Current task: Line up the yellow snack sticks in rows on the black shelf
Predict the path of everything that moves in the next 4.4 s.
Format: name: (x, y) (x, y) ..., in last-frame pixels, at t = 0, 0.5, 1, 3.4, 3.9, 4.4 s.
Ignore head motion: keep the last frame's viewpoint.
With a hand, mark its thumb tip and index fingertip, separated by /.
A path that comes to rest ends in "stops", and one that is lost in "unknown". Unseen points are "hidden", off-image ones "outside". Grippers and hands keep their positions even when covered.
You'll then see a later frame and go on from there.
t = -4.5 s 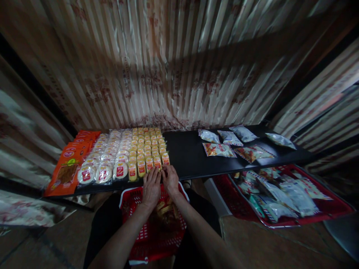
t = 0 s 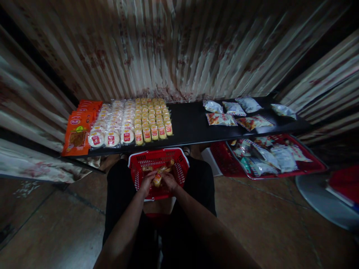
yellow wrapped snack stick with red label: (158, 179) (160, 170) (153, 172) (163, 169) (175, 155) (186, 134)
left hand: (155, 176)/(157, 171) (152, 173)/(153, 171) (150, 173)/(150, 171) (159, 169)/(160, 166) (174, 159)/(172, 154) (186, 140)/(187, 134)
right hand: (160, 172)/(160, 173) (163, 172)/(166, 169) (156, 178)/(158, 175) (165, 168)/(163, 167) (177, 160)/(176, 157) (189, 139)/(188, 136)

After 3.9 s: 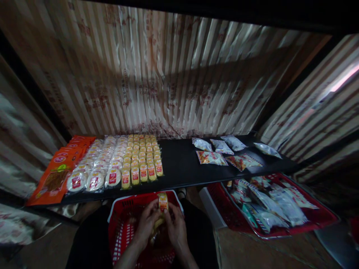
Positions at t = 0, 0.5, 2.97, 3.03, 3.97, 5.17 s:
yellow wrapped snack stick with red label: (163, 203) (175, 176) hidden hidden hidden (159, 139)
left hand: (162, 210)/(160, 201) (175, 183)/(175, 175) unknown
right hand: (166, 209)/(165, 204) (178, 181)/(177, 177) unknown

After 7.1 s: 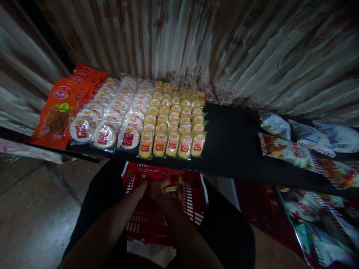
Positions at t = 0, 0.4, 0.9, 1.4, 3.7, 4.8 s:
yellow wrapped snack stick with red label: hidden hidden (152, 195) (151, 203) (159, 195) (182, 198)

